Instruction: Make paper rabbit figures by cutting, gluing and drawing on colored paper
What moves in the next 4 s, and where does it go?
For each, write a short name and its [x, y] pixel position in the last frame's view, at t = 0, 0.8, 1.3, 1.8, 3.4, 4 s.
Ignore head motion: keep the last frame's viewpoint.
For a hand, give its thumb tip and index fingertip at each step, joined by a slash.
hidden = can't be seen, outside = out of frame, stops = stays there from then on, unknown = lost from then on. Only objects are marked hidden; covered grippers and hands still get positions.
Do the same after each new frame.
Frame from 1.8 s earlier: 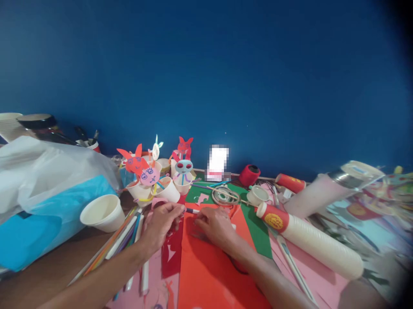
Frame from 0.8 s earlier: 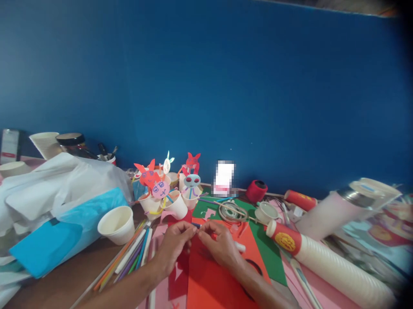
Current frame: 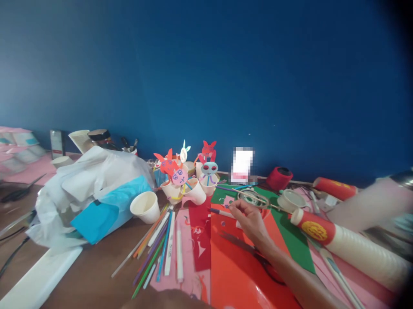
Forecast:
paper cup with pink rabbit face: [194, 192] [194, 192] [194, 192] [194, 192] hidden [211, 206]
small pink and blue paper cutout: [227, 206] [229, 199] [264, 180] hidden hidden [231, 210]
left hand: [166, 243]/[176, 241] [217, 220]/[220, 219] [209, 209]/[208, 209] [200, 204]/[195, 200] unknown
right hand: [231, 205]/[231, 213] [237, 199]/[234, 204] [271, 181]/[267, 184] [259, 186]/[258, 191] [224, 222]/[221, 223] [236, 210]/[233, 215]

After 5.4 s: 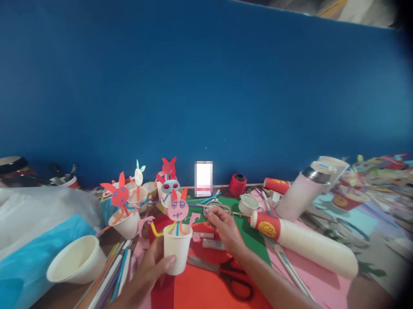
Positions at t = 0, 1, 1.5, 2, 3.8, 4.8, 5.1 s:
paper cup with pink rabbit face: [177, 246] [162, 229] [163, 227] [165, 225] [156, 228] stops
left hand: [175, 252]/[174, 232] [161, 236]/[160, 221] [163, 239]/[162, 220] [166, 236]/[160, 219] [105, 243]/[92, 284] [191, 241]/[188, 245] [190, 238]/[187, 242]
right hand: [209, 212]/[209, 218] [206, 222]/[204, 226] [205, 223]/[204, 225] [220, 202]/[218, 205] [203, 222]/[204, 228] [195, 240]/[190, 244] [194, 237]/[189, 239]

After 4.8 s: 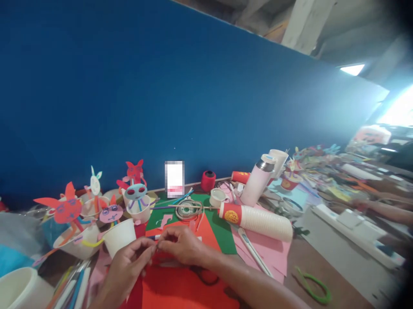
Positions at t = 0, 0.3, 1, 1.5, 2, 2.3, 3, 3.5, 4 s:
small pink and blue paper cutout: [157, 243] [154, 242] [153, 243] [154, 251] [156, 251] [157, 252] stops
left hand: [156, 247]/[155, 251] [156, 243]/[154, 248] [152, 244]/[151, 255] [155, 248]/[154, 259] [155, 249]/[152, 277] [158, 253]/[159, 261] [159, 253]/[155, 263] [157, 256]/[155, 265] [160, 261]/[158, 269]
right hand: [161, 245]/[157, 249] [160, 241]/[155, 244] [162, 236]/[163, 248] [170, 227]/[169, 234] [169, 229]/[170, 237] [162, 244]/[162, 252] [184, 225]/[181, 225] [188, 225]/[186, 225] [191, 256]/[190, 254]

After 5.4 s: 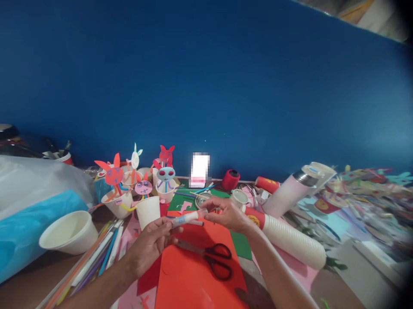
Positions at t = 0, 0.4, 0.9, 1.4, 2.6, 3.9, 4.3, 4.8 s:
white glue stick: [186, 219] [186, 219] [178, 211] [185, 223] [172, 213] [172, 214] [172, 215] [175, 217]
small pink and blue paper cutout: hidden hidden hidden [182, 244] [177, 229] [177, 229] [177, 229] [177, 235]
left hand: [174, 224]/[174, 224] [174, 223]/[175, 224] [168, 220]/[166, 219] [182, 238]/[181, 242] [174, 226]/[176, 230] [174, 227]/[175, 230] [173, 226]/[175, 229] [176, 231]/[177, 234]
right hand: [204, 216]/[201, 209] [202, 217]/[198, 214] [201, 207]/[195, 211] [187, 224]/[183, 227] [185, 221]/[177, 236] [183, 224]/[179, 239] [183, 224]/[180, 242] [197, 207]/[190, 211]

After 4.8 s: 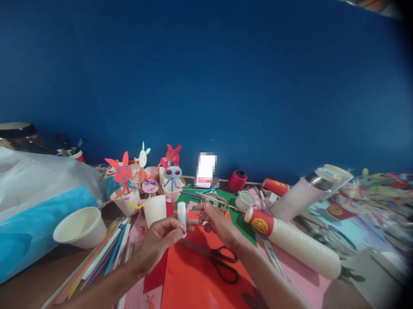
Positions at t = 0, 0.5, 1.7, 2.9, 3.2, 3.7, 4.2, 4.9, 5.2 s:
white glue stick: [182, 216] [193, 221] [193, 226] [218, 239] [219, 240] [221, 242] stops
left hand: [183, 230]/[183, 234] [184, 234]/[184, 238] [184, 239]/[183, 244] [187, 229]/[187, 235] [185, 226]/[187, 234] [186, 232]/[183, 244] [171, 222]/[169, 243] [152, 215]/[142, 232] [145, 218]/[135, 234]
right hand: [203, 207]/[196, 211] [212, 203]/[206, 204] [203, 227]/[196, 223] [219, 225]/[214, 217] [194, 222]/[193, 231] [189, 232]/[191, 235] [191, 222]/[193, 226] [190, 222]/[190, 226] [189, 223]/[189, 227]

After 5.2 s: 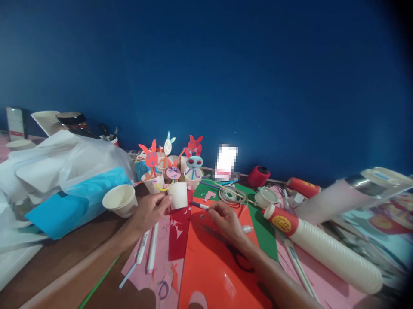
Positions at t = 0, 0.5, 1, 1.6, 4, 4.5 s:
paper cup with pink rabbit face: [177, 194] [177, 194] [177, 197] [212, 206] [236, 198] [216, 190]
left hand: [170, 199]/[162, 212] [179, 200]/[173, 209] [178, 204]/[177, 202] [214, 219]/[219, 202] [237, 209]/[245, 190] [215, 200]/[221, 181]
right hand: [210, 209]/[209, 212] [209, 212]/[207, 214] [210, 210]/[208, 213] [226, 197]/[226, 198] unknown

